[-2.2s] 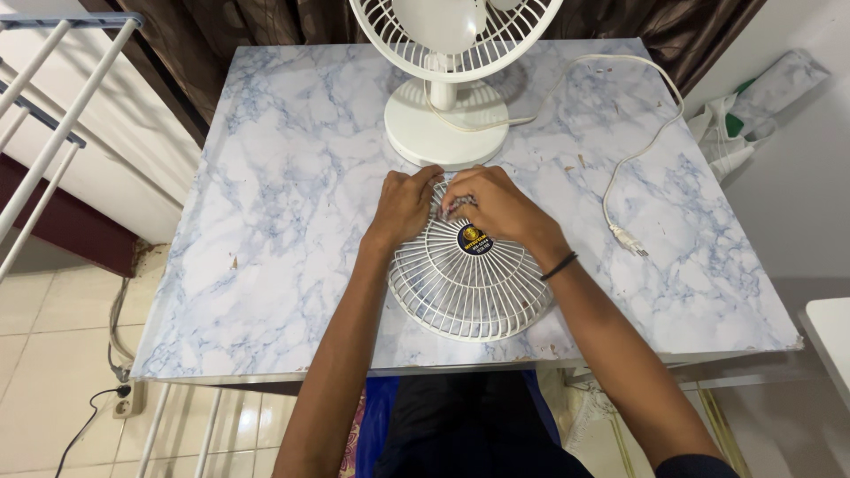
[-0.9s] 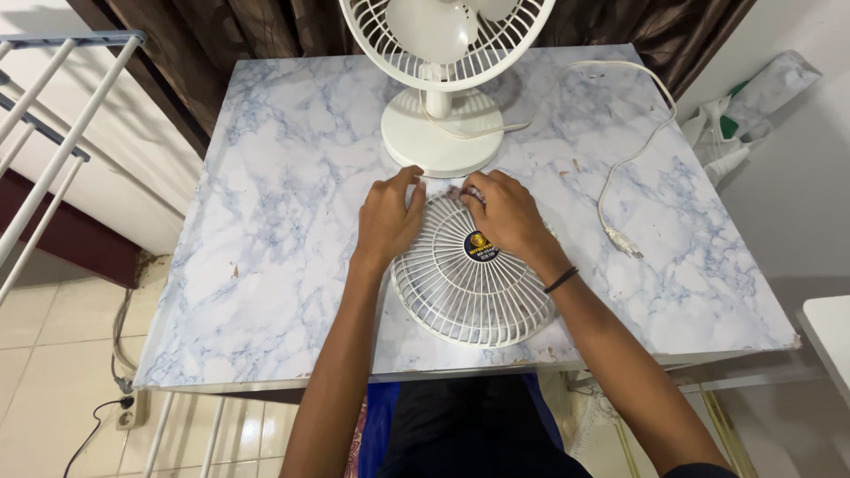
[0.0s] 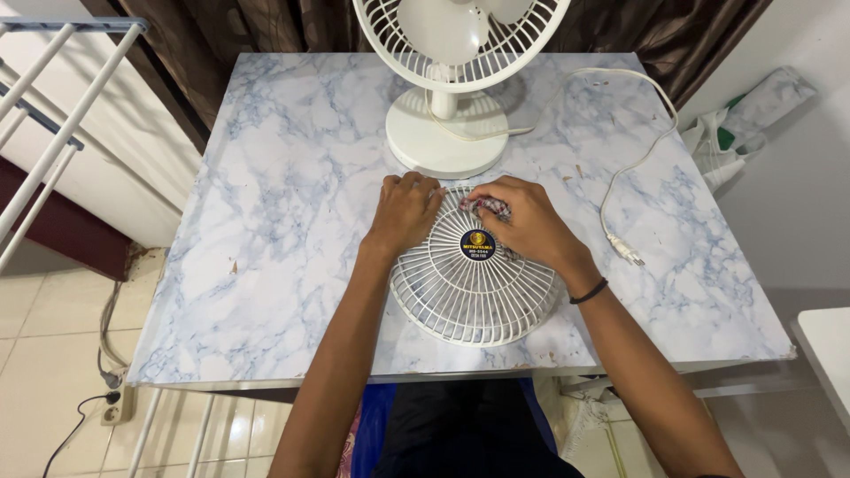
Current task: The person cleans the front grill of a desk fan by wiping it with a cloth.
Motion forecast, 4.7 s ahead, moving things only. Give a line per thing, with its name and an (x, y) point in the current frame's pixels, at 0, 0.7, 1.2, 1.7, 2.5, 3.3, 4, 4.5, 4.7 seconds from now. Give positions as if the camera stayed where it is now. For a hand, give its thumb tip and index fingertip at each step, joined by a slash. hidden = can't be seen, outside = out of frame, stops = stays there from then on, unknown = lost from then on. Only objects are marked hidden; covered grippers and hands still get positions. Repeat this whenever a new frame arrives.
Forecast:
small checkered cloth: (487, 207) (474, 205) (472, 205) (472, 206) (497, 228) (495, 231) (502, 221) (517, 214) (514, 214)
left hand: (440, 193)/(436, 189) (441, 193)/(436, 187) (442, 194)/(439, 192) (440, 193)/(439, 189) (443, 193)/(441, 188) (438, 195)/(435, 184) (450, 214)/(437, 185) (452, 212)/(444, 183) (453, 213)/(461, 191)
right hand: (480, 210)/(469, 198) (464, 210)/(459, 204) (464, 211)/(459, 205) (465, 212)/(459, 204) (474, 227)/(480, 215) (464, 220)/(479, 212) (472, 209)/(482, 199) (487, 184)/(491, 180) (490, 189)/(484, 181)

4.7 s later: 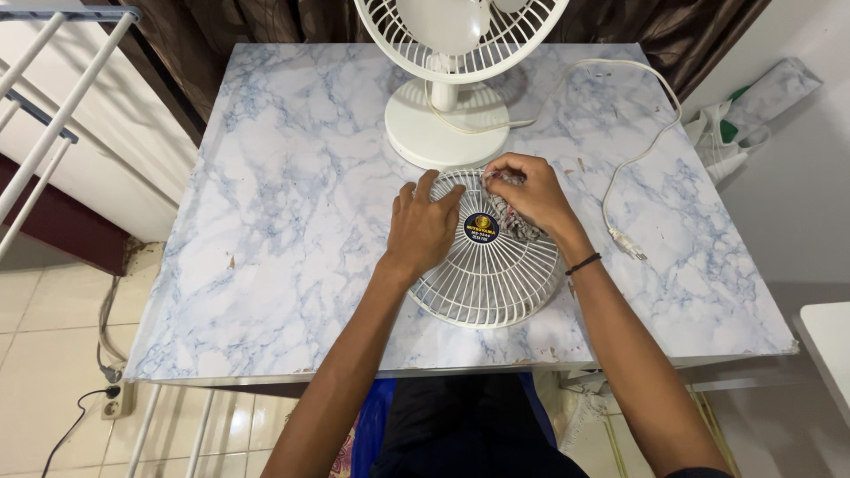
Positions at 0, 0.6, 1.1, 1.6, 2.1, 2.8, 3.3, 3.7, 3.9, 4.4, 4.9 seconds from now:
white round fan grill: (481, 246) (481, 247) (480, 243) (479, 248) (480, 251) (483, 263) stops
small checkered cloth: (515, 210) (511, 212) (506, 212) (495, 213) (500, 219) (513, 220) (498, 210) (499, 215) (487, 207) (488, 208) (486, 201)
left hand: (454, 209)/(461, 187) (456, 212)/(461, 195) (437, 204)/(444, 178) (442, 204)/(449, 180) (443, 204)/(447, 178) (449, 203)/(460, 182) (452, 204)/(465, 186) stops
right hand: (491, 184)/(485, 177) (489, 184)/(486, 176) (484, 190)/(488, 181) (478, 200)/(470, 190) (482, 211)/(474, 200) (496, 220)/(487, 212) (487, 219)/(476, 207) (478, 219)/(475, 213) (477, 208)/(471, 203) (476, 211)/(472, 206) (473, 210)/(473, 198)

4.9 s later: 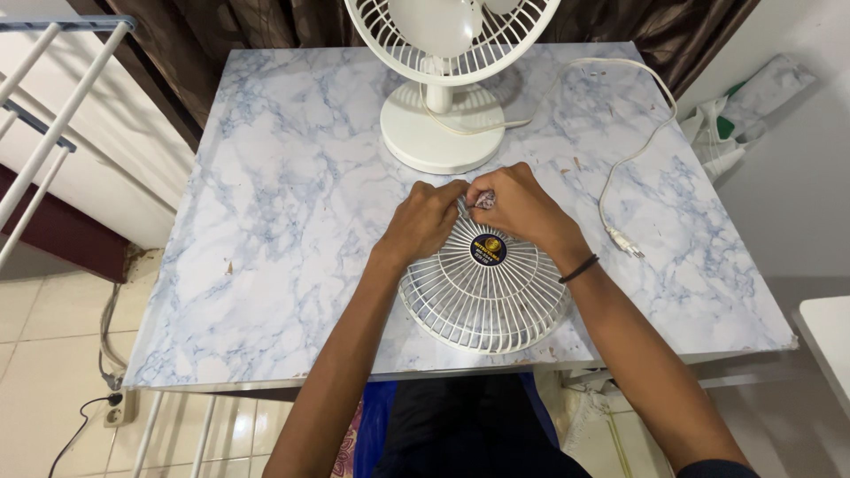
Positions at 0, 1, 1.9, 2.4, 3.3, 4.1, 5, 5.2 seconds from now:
white round fan grill: (485, 268) (486, 274) (473, 251) (488, 253) (487, 256) stops
small checkered cloth: (485, 202) (495, 222) (501, 203) (526, 143) (510, 198) (510, 216) stops
left hand: (451, 208)/(466, 191) (451, 211)/(463, 193) (460, 250)/(438, 182) (465, 213)/(457, 183) (465, 216)/(456, 187) (457, 210)/(451, 181) (452, 209)/(450, 182) (456, 207)/(458, 185)
right hand: (472, 211)/(471, 199) (471, 218)/(479, 211) (494, 208)/(493, 179) (535, 128)/(545, 119) (498, 199)/(497, 181) (496, 227)/(491, 217) (492, 219)/(486, 215) (500, 206)/(496, 201)

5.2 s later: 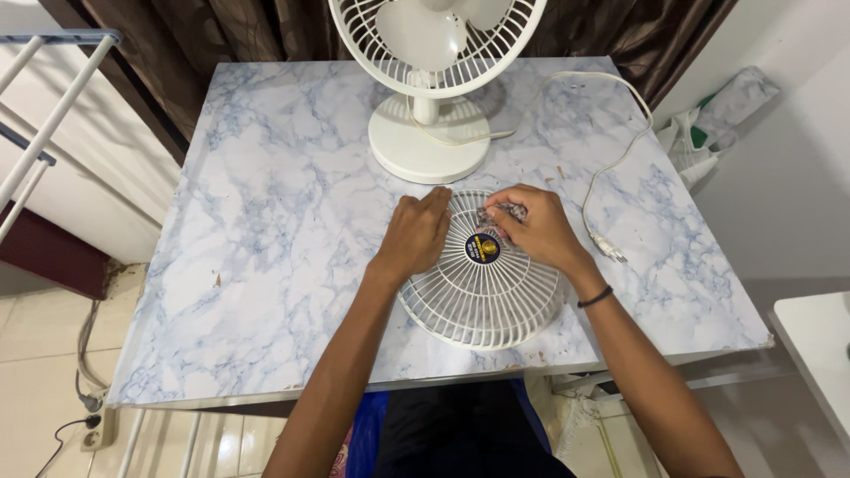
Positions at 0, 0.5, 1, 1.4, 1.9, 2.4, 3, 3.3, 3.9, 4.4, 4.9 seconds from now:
white round fan grill: (481, 267) (474, 279) (479, 270) (478, 270) (475, 273) (474, 274) (471, 277) (467, 279) stops
small checkered cloth: (501, 218) (503, 234) (494, 220) (496, 213) (502, 209) (489, 234) (485, 226) (484, 234) (482, 237) (475, 238) (474, 233)
left hand: (447, 214)/(448, 192) (444, 209)/(434, 209) (445, 218)/(438, 194) (447, 219)/(442, 197) (444, 217)/(448, 197) stops
right hand: (490, 212)/(486, 207) (493, 246)/(487, 228) (481, 222)/(479, 214) (480, 217)/(479, 207) (486, 211)/(482, 199) (477, 241)/(470, 234) (473, 226)/(467, 221) (469, 236)/(462, 232) (471, 238)/(463, 238) (467, 235)/(459, 234) (462, 230)/(457, 223)

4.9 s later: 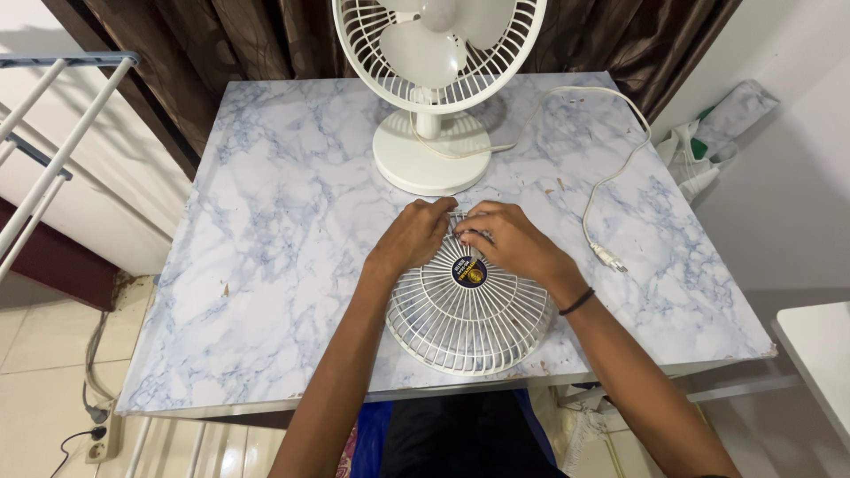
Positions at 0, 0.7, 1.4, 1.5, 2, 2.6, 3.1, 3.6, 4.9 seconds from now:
right hand: (462, 237)/(457, 230) (463, 234)/(459, 225) (460, 237)/(459, 229) (463, 250)/(460, 241) (462, 248)/(463, 244) (466, 247)/(464, 246) (460, 224)/(456, 216) (455, 238)/(454, 230) (461, 251)/(461, 247)

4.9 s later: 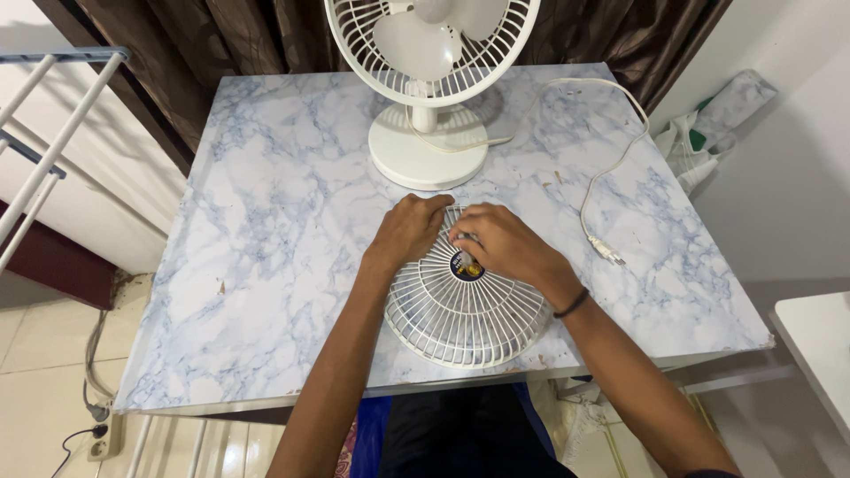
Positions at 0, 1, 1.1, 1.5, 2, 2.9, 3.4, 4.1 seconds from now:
white round fan grill: (467, 284) (464, 284) (465, 282) (461, 277) (456, 270) (465, 283) stops
small checkered cloth: (466, 246) (458, 236) (464, 245) (462, 225) (465, 233) (469, 217) (470, 200) (462, 199)
left hand: (439, 210)/(449, 201) (438, 211)/(449, 201) (437, 210)/(448, 200) (430, 204)/(430, 195) (428, 228)/(422, 200) (434, 226)/(435, 206) (437, 230)/(439, 206) (436, 226)/(435, 216)
right hand: (457, 244)/(457, 240) (448, 232)/(449, 226) (454, 243)/(453, 236) (451, 225)/(455, 216) (453, 236)/(455, 227) (459, 221)/(455, 211) (460, 207)/(461, 196) (457, 203)/(451, 194)

